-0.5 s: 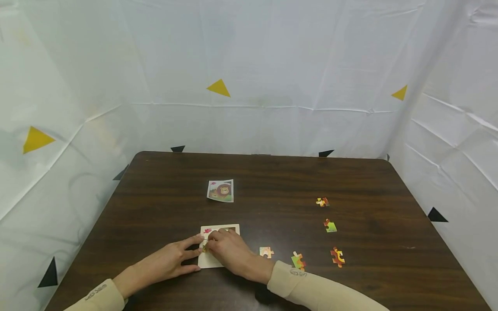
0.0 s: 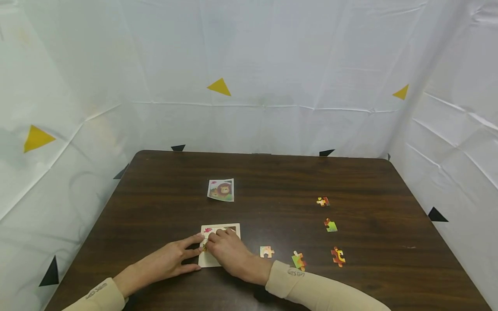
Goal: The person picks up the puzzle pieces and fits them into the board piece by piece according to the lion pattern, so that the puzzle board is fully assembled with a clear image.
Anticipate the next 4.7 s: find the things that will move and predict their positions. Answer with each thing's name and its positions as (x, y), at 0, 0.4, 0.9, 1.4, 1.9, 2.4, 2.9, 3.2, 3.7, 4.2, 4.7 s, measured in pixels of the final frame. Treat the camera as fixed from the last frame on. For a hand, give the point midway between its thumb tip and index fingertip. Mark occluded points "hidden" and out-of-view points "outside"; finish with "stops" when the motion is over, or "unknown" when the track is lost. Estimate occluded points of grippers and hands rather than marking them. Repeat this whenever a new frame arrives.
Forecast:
right hand: (216, 244) (216, 244) (216, 245) (215, 246) (214, 246) (233, 235) (256, 222) (272, 219) (293, 208) (305, 211) (308, 212)

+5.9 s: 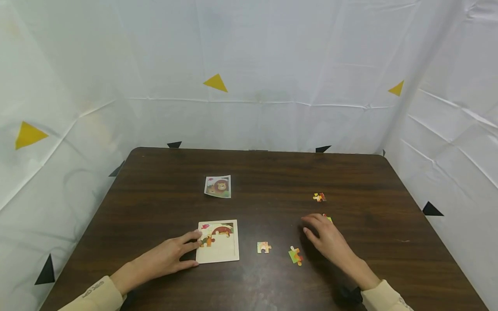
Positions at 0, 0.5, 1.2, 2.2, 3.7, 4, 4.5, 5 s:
red and orange lion mane puzzle piece: (334, 252) (334, 252) (334, 252) (334, 250) (327, 254) (327, 250) (303, 223) (251, 223)
right hand: (302, 222) (317, 217) (327, 220) (334, 248) (328, 253) (328, 248) (305, 224) (256, 226)

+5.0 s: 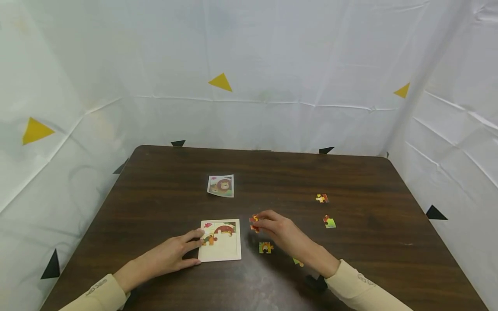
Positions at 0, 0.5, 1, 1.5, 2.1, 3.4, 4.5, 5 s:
red and orange lion mane puzzle piece: (254, 223) (232, 231) (219, 235) (218, 237) stops
right hand: (259, 226) (235, 234) (224, 237) (221, 240) (222, 246) (222, 249) (283, 215) (313, 199)

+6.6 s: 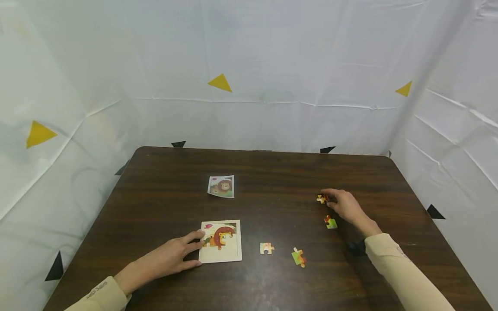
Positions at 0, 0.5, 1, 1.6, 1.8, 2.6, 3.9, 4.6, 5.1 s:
yellow and red lion face puzzle piece: (322, 199) (321, 199) (320, 195) (294, 198) (284, 203) (235, 233) (230, 239) stops
right hand: (322, 196) (322, 198) (321, 195) (297, 202) (287, 207) (241, 236) (234, 248) stops

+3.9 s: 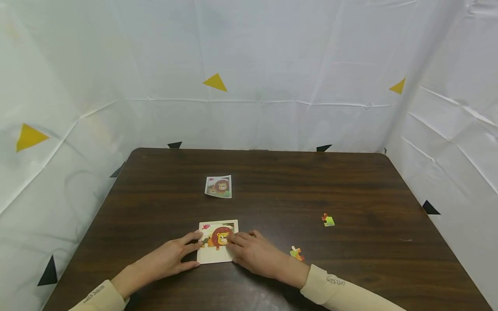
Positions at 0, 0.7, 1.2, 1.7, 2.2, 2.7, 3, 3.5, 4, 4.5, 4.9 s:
right hand: (232, 248) (229, 251) (228, 250) (245, 231) (318, 204) (332, 211) (314, 225) (296, 244) (279, 246) (264, 243) (264, 246)

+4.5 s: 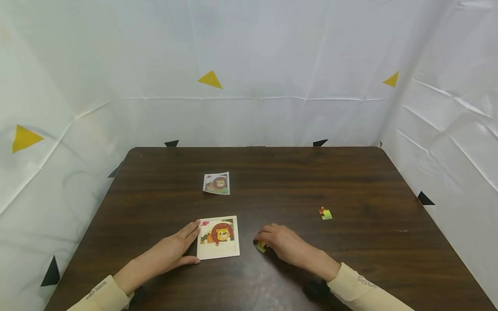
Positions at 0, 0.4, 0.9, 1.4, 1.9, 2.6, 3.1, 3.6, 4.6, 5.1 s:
pale orange and green puzzle corner piece: (262, 245) (262, 244) (256, 248) (255, 248) (250, 227) (211, 238) (206, 246) stops
right hand: (262, 238) (263, 240) (257, 244) (256, 244) (253, 229) (217, 240) (211, 248) (207, 254) (206, 258) (206, 259)

